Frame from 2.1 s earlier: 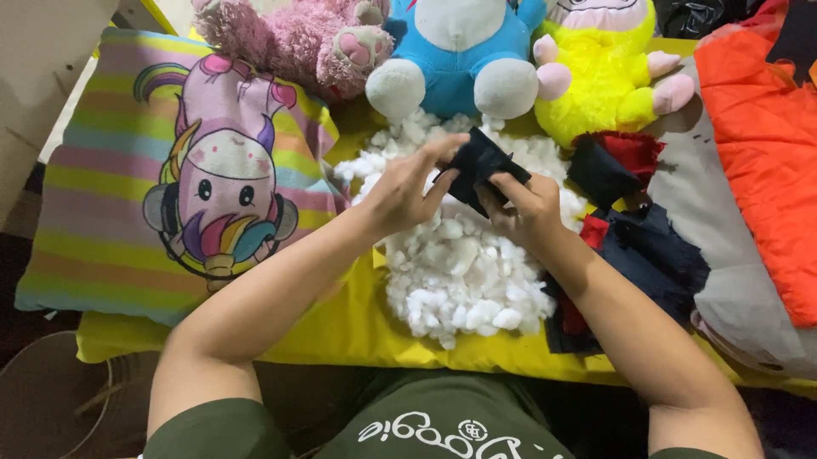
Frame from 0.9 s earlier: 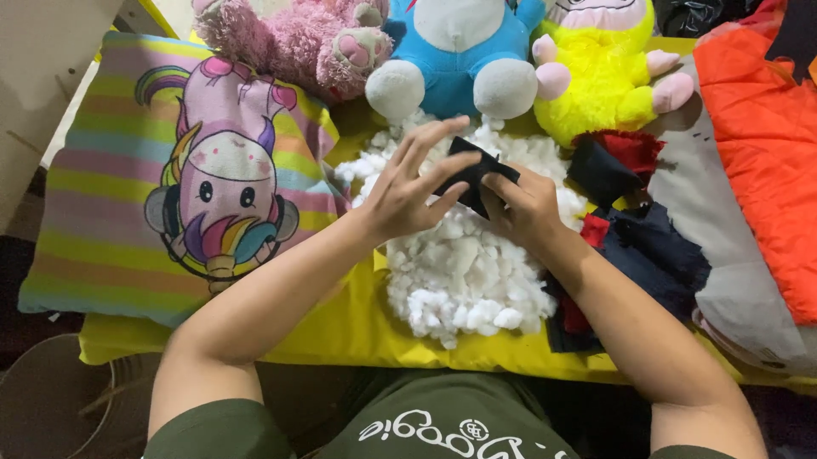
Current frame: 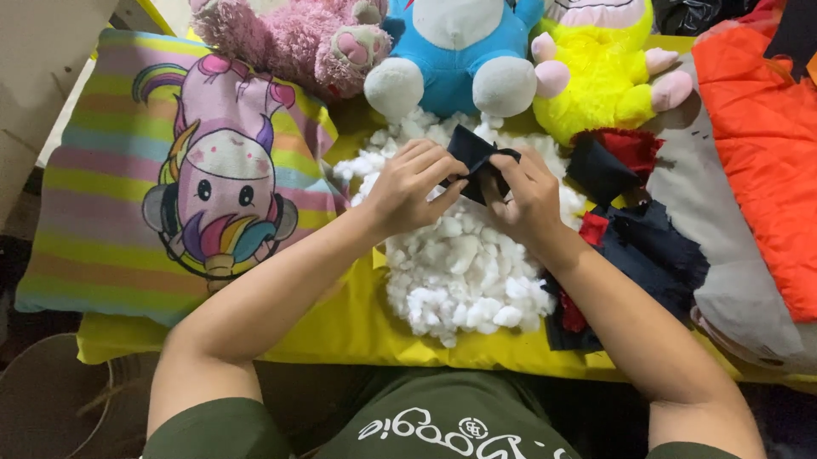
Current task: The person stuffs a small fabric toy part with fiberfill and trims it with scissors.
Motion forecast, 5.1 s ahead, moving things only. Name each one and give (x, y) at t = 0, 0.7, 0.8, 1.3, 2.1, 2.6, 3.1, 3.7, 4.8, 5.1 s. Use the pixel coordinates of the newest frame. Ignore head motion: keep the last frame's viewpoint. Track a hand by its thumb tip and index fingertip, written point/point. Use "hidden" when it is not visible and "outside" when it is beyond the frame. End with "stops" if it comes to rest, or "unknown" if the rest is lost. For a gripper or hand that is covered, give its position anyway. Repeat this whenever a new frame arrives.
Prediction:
small black fabric pouch: (476, 161) (478, 158) (477, 157) (468, 158) (467, 162) (453, 129) (450, 134) (461, 143) (450, 174) (461, 170)
left hand: (464, 173)/(469, 171) (467, 177)/(470, 163) (468, 175)/(465, 163) (456, 167)/(446, 172) (457, 183)/(455, 171) (434, 154)/(429, 147) (437, 158)/(430, 154) (453, 171)/(448, 162) (441, 166)/(437, 160) (457, 167)/(454, 163)
right hand: (488, 163)/(482, 161) (483, 178)/(481, 161) (486, 183)/(481, 166) (483, 175)/(476, 166) (493, 172)/(476, 159) (488, 174)/(488, 160) (474, 200)/(474, 184) (487, 162)/(487, 157) (473, 174)/(478, 158) (489, 167)/(477, 169)

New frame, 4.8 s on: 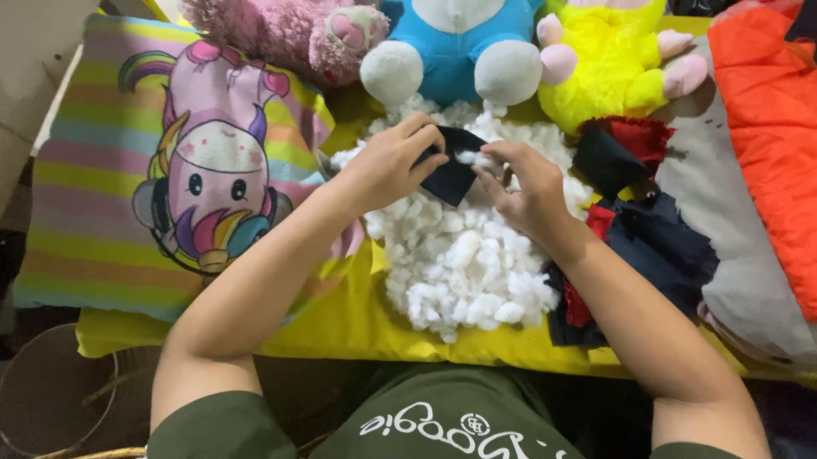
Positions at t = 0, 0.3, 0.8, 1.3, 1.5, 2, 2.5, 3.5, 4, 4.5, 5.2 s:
small black fabric pouch: (452, 163) (463, 159) (473, 158) (477, 150) (470, 149) (458, 151) (446, 126) (447, 131) (458, 149) (469, 157) (471, 157)
white fiberfill tuft: hidden hidden hidden hidden hidden hidden hidden (535, 155) (488, 151) (482, 149) hidden
left hand: (443, 155)/(438, 149) (458, 156)/(456, 152) (464, 161)/(461, 161) (464, 163)/(462, 163) (460, 150)/(454, 148) (450, 158)/(450, 149) (448, 133)/(439, 133) (446, 135)/(449, 115) (453, 161)/(463, 134) (459, 174)/(477, 139) (461, 169)/(483, 142)
right hand: (476, 164)/(481, 146) (493, 156)/(480, 159) (493, 154)/(483, 151) (470, 158)/(476, 157) (481, 157)/(485, 153) (485, 165)/(480, 162) (487, 157)/(486, 123) (517, 140)/(509, 125) (480, 155)/(484, 143) (492, 153)/(489, 154) (470, 188)/(478, 161)

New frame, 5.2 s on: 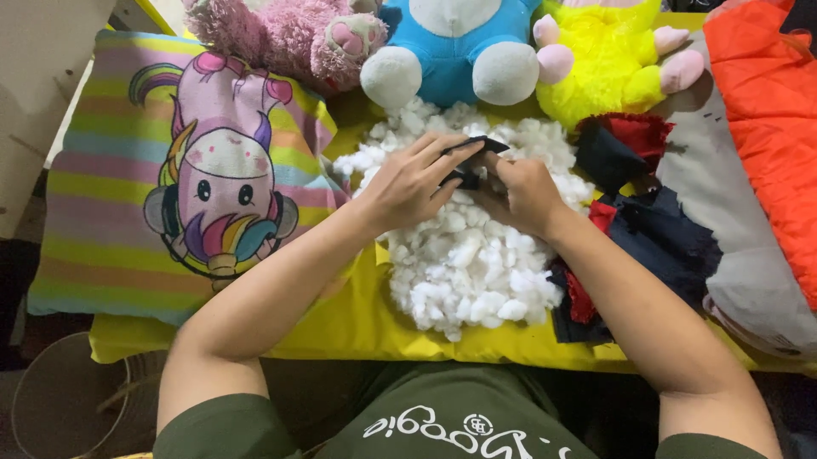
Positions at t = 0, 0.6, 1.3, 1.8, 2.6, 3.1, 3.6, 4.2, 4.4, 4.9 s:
small black fabric pouch: (470, 159) (468, 161) (464, 151) (469, 166) (475, 158) (490, 170) (435, 121) (435, 128) (444, 128) (466, 160)
left hand: (460, 171)/(481, 144) (462, 175)/(483, 149) (450, 169)/(470, 132) (456, 182)/(482, 150) (455, 173)/(481, 144) (455, 186)/(492, 161) (432, 129)/(440, 103) (434, 132)/(442, 109) (441, 143)/(447, 107) (462, 181)/(479, 135)
right hand: (469, 190)/(477, 163) (482, 159)/(492, 155) (482, 152)/(496, 162) (487, 155)/(486, 160) (470, 185)/(471, 158) (469, 200)/(456, 185) (474, 183)/(468, 148) (476, 171)/(477, 160) (492, 154)/(489, 143) (485, 151)/(491, 148)

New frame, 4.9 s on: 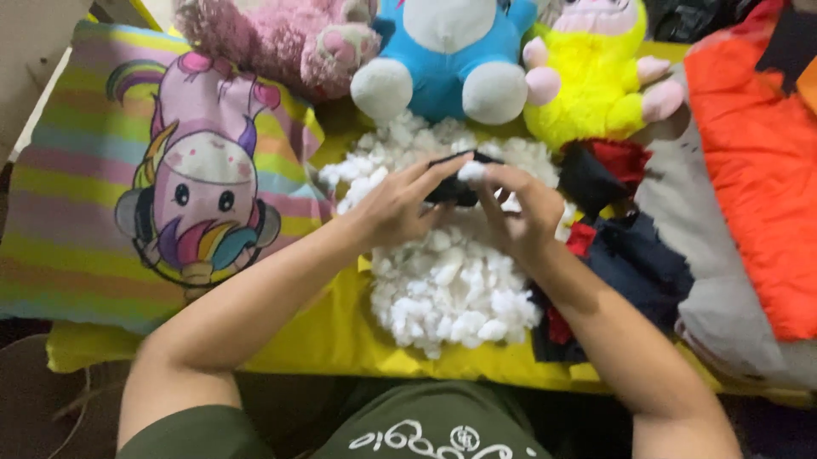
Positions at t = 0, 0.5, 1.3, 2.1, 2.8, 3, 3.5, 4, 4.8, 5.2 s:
small black fabric pouch: (457, 180) (452, 172) (454, 177) (457, 179) (461, 178) (460, 184) (429, 135) (434, 142) (452, 169) (451, 169)
left hand: (451, 199)/(471, 157) (439, 196)/(460, 157) (448, 187)/(460, 170) (450, 187)/(457, 183) (452, 192)/(448, 187) (452, 196)/(451, 188) (426, 151)/(430, 135) (430, 157)/(436, 142) (444, 185)/(460, 157) (446, 187)/(460, 163)
right hand: (476, 172)/(482, 170) (455, 187)/(448, 190) (471, 180)/(469, 167) (453, 194)/(466, 183) (462, 195)/(467, 183) (464, 199)/(471, 194) (445, 208)/(452, 186) (497, 166)/(469, 156) (469, 180)/(457, 178) (466, 180)/(463, 180)

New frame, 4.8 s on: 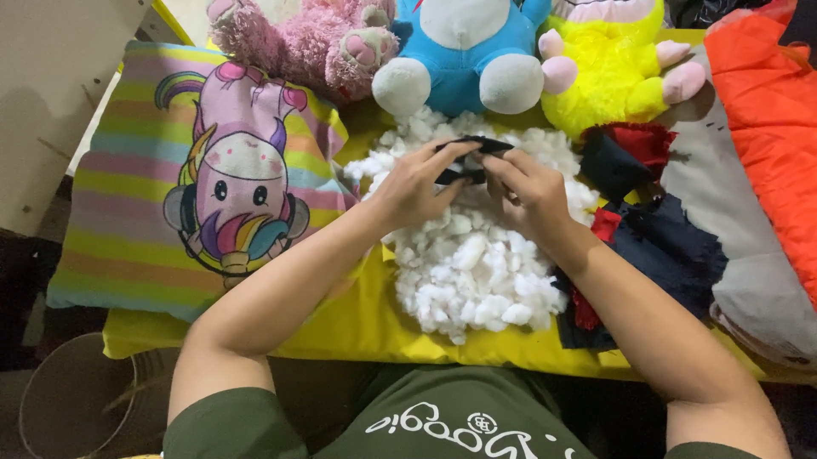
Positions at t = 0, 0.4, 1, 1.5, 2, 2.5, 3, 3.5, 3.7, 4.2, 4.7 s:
small black fabric pouch: (470, 158) (468, 158) (472, 159) (466, 158) (448, 142) (464, 158) (477, 161) stops
white fiberfill tuft: hidden hidden hidden hidden hidden (486, 156) (471, 170) hidden hidden hidden hidden
left hand: (462, 175)/(477, 146) (464, 176)/(477, 151) (464, 178)/(477, 150) (463, 170)/(475, 147) (448, 143)/(457, 132) (465, 176)/(475, 143) (468, 182)/(485, 153) (456, 186)/(485, 146) (456, 185)/(486, 146) (460, 189)/(486, 144) (453, 187)/(490, 146)
right hand: (487, 169)/(475, 167) (484, 169)/(481, 169) (483, 173)/(469, 172) (494, 169)/(484, 155) (467, 189)/(472, 189) (493, 158)/(495, 152) (484, 168)/(476, 170) (468, 185)/(468, 179) (462, 184)/(472, 171) (462, 195)/(466, 172) (460, 193)/(468, 164)

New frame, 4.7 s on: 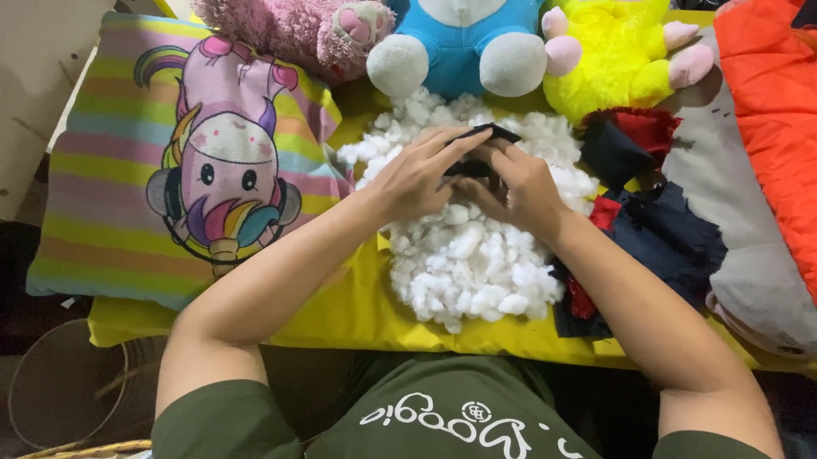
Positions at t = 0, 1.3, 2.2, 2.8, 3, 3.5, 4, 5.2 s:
small black fabric pouch: (479, 148) (470, 145) (482, 137) (476, 145) (473, 153) (478, 143) (455, 122) (430, 119)
left hand: (449, 173)/(489, 130) (454, 163)/(455, 151) (465, 154)/(467, 140) (455, 159)/(458, 151) (450, 173)/(453, 162) (455, 164)/(464, 144) (440, 126)/(431, 127) (422, 122)/(416, 120)
right hand: (457, 180)/(465, 150) (469, 166)/(472, 162) (478, 161)/(472, 161) (469, 171)/(472, 160) (484, 183)/(476, 162) (472, 162)/(477, 160) (488, 165)/(482, 150) (457, 184)/(446, 162)

